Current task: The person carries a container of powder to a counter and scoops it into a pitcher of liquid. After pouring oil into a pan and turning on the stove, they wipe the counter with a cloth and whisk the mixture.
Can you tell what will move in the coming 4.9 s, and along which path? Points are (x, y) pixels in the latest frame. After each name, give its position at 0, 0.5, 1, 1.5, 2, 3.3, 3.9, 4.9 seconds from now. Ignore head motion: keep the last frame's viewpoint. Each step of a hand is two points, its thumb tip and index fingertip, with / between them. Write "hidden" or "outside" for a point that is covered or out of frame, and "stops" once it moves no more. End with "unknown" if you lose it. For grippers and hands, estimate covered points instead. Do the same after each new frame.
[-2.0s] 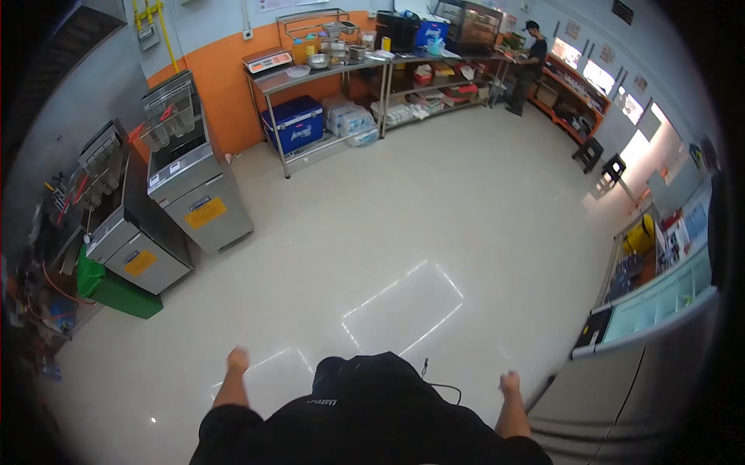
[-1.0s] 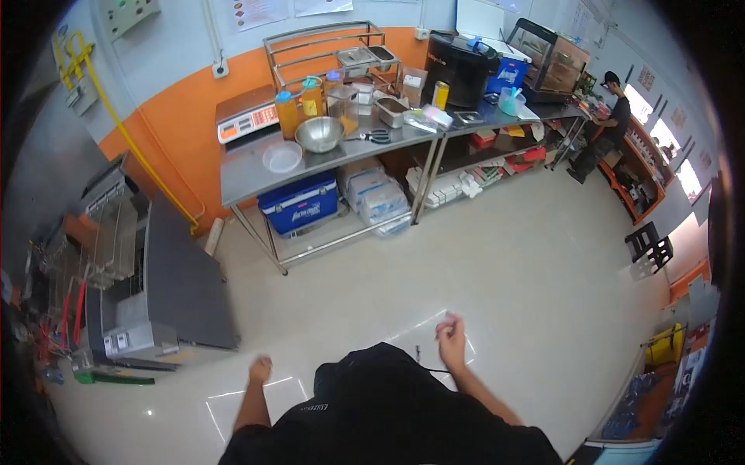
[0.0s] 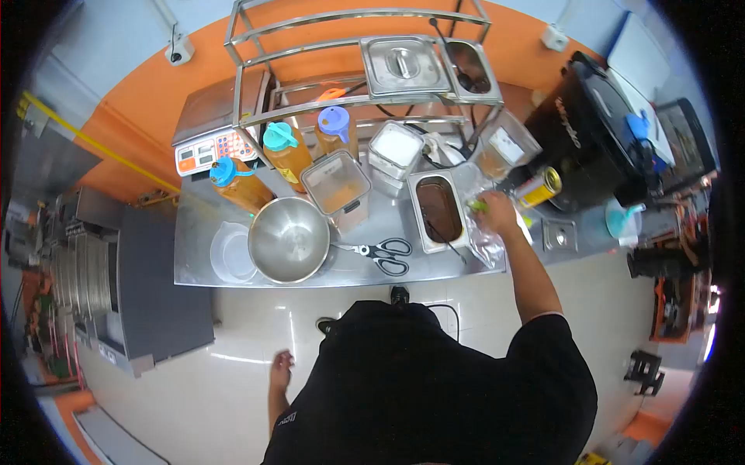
green measuring spoon: (480, 206) (493, 180) hidden hidden hidden hidden (194, 451) hidden
clear square container full of fine white powder: (395, 149) (395, 149) (395, 149) (393, 146) (430, 135) (463, 224) (178, 414) (102, 405)
clear square container partly filled with white granules: (388, 180) (388, 180) (388, 180) (391, 166) (395, 152) (396, 297) (192, 431) (183, 463)
clear square lid of the fine powder container: (396, 143) (396, 143) (395, 144) (393, 141) (430, 131) (469, 215) (168, 416) (98, 406)
clear square lid with gray rim: hidden hidden hidden hidden hidden (385, 309) (185, 442) (175, 464)
left hand: (288, 355)/(291, 352) (343, 384)/(343, 384) (337, 350)/(336, 346) (408, 215)/(391, 197) (407, 167)/(375, 146) (395, 344)/(368, 270) (201, 446)/(173, 439) (172, 457)/outside
right hand: (482, 213)/(482, 200) (488, 187)/(484, 160) (408, 167)/(411, 113) (404, 169)/(408, 127) (436, 157)/(446, 129) (472, 287)/(488, 216) (178, 448)/(159, 425) (97, 415)/(91, 407)

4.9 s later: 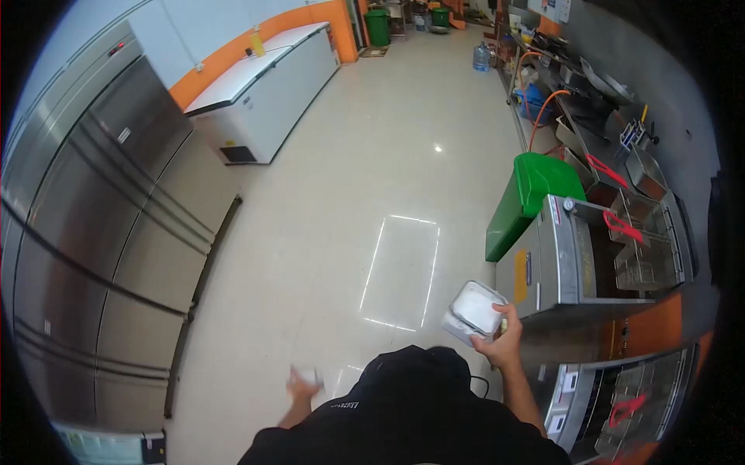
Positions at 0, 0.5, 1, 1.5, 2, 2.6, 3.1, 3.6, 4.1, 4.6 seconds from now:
clear square container full of fine white powder: (474, 313) (479, 160) (483, 92) (493, 65) (491, 46) (507, 40) (511, 40) (516, 41) stops
clear square container partly filled with white granules: (307, 378) (342, 207) (392, 119) (418, 76) (448, 51) (471, 34) (513, 28) (522, 35) stops
clear square lid of the fine powder container: (478, 307) (481, 133) (481, 69) (493, 48) (489, 32) (506, 29) (510, 29) (516, 31) (519, 29) (522, 28)
clear square lid with gray rim: (305, 375) (341, 204) (392, 116) (419, 73) (448, 48) (471, 30) (512, 25) (521, 32) stops
left hand: (324, 381)/(292, 361) (353, 212)/(329, 192) (387, 142)/(370, 132) (424, 76)/(413, 67) (436, 69)/(425, 65) (475, 32)/(468, 27) (510, 25)/(512, 21) (519, 31)/(523, 29) stops
right hand: (472, 336)/(495, 309) (479, 143)/(493, 133) (478, 72)/(488, 69) (490, 48)/(497, 48) (487, 32)/(493, 31) (504, 29)/(509, 30) (506, 28)/(512, 28) (511, 30)/(517, 30) (514, 28)/(520, 29) (519, 26)/(521, 29)

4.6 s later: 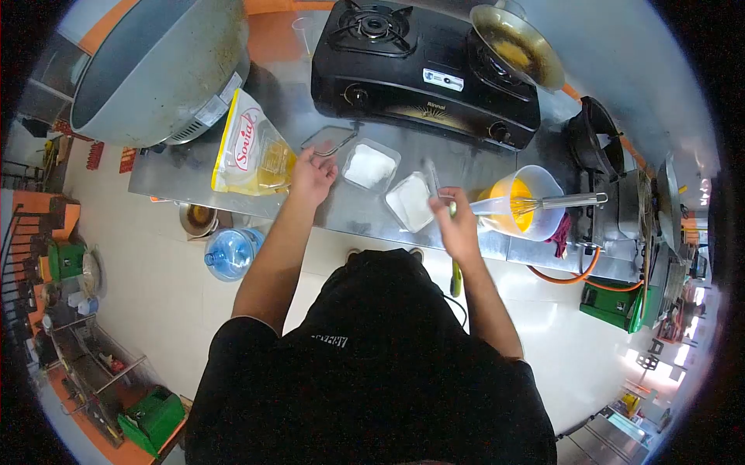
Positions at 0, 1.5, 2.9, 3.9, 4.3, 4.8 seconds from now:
green measuring spoon: (455, 263) (503, 301) (451, 237) (543, 227) (558, 237) (469, 243)
clear square container full of fine white powder: (412, 201) (412, 201) (413, 207) (424, 209) (427, 209) (425, 220)
clear square lid of the fine powder container: (432, 180) (462, 168) (456, 165) stops
left hand: (311, 148)/(317, 145) (455, 188)/(465, 141) (418, 233)/(390, 191) (446, 245)/(420, 186) (444, 246)/(415, 182) (430, 255)/(412, 194)
right hand: (434, 202)/(443, 194) (517, 281)/(512, 277) (456, 244)/(447, 223) (559, 261)/(557, 232) (561, 265)/(562, 233) (486, 261)/(475, 228)

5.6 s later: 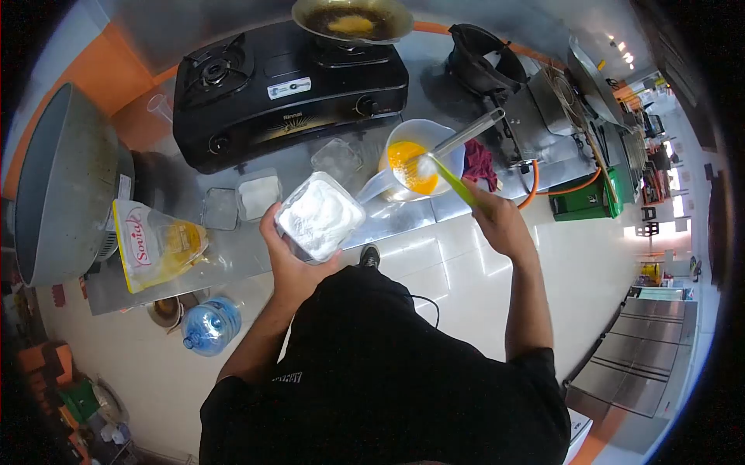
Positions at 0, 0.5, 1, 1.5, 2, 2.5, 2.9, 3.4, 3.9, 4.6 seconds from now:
green measuring spoon: (459, 188) (452, 178) (364, 215) (370, 230) (461, 176) (450, 172) (434, 188) (365, 232) (447, 199) (451, 175)
clear square container full of fine white powder: (319, 217) (304, 218) (288, 233) (279, 236) (333, 210) (309, 221) (296, 228) (299, 241) (319, 228) (313, 231)
left hand: (338, 252)/(280, 203) (329, 250)/(269, 206) (330, 255)/(274, 208) (331, 259)/(276, 213) (353, 244)/(295, 189) (335, 251)/(272, 207) (334, 256)/(273, 208) (336, 261)/(284, 213) (348, 258)/(291, 202) (337, 259)/(278, 213)
right hand: (478, 204)/(467, 179) (486, 202)/(469, 180) (400, 232)/(374, 201) (388, 237)/(363, 217) (474, 195)/(461, 168) (478, 193)/(462, 171) (455, 213)/(442, 177) (391, 240)/(365, 218) (459, 213)/(443, 188) (476, 199)/(463, 177)

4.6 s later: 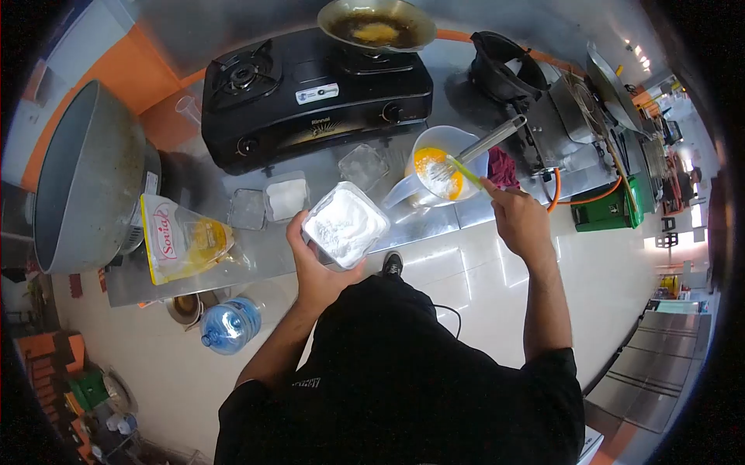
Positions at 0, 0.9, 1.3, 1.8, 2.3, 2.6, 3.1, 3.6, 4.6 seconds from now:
green measuring spoon: (475, 180) (383, 242) (465, 196) (467, 169) (476, 175) (419, 188) (307, 215) (303, 233) (482, 187)
clear square container full of fine white powder: (345, 226) (330, 237) (336, 225) (347, 230) (358, 221) stops
clear square container partly filled with white granules: (286, 198) (286, 198) (286, 198) (286, 198) (286, 198) (288, 199) (287, 214) (282, 214) (349, 177)
left hand: (363, 260)/(307, 212) (351, 264)/(299, 222) (355, 255)/(306, 216) (361, 253)/(321, 220) (341, 252)/(284, 215) (294, 226)/(266, 180) (294, 236)/(261, 198) (288, 237)/(247, 202) (357, 211)/(314, 150)
right hand: (499, 204)/(486, 183) (398, 247)/(376, 231) (478, 209)/(462, 187) (495, 193)/(478, 172) (497, 196)/(486, 166) (435, 210)/(427, 177) (337, 237)/(320, 207) (318, 244)/(303, 222) (495, 207)/(491, 180)

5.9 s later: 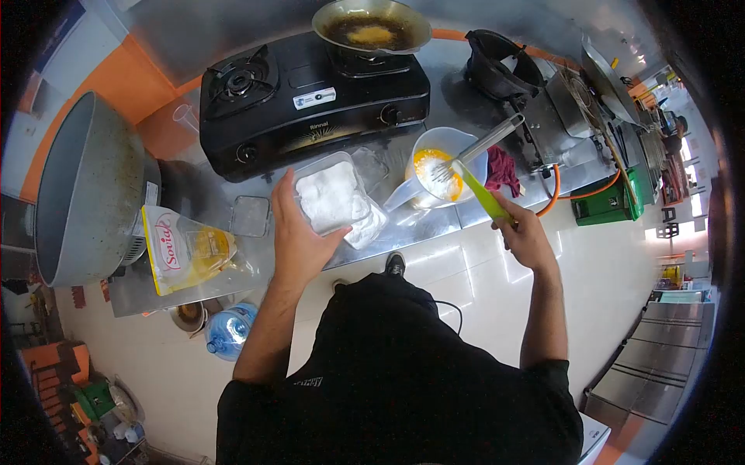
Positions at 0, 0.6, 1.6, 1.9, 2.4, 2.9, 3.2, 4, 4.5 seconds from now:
green measuring spoon: (485, 199) (489, 190) (372, 238) (400, 224) (479, 178) (469, 185) (486, 191) (363, 222) (425, 216)
clear square container partly filled with white granules: (331, 194) (335, 191) (337, 207) (335, 206) (332, 206) (329, 207) (332, 210) (339, 216) (319, 209)
right hand: (503, 220)/(497, 190) (520, 219)/(504, 194) (396, 247)/(372, 223) (424, 238)/(402, 213) (492, 199)/(488, 172) (491, 205)/(480, 180) (511, 221)/(501, 194) (396, 237)/(375, 209) (446, 232)/(432, 207)

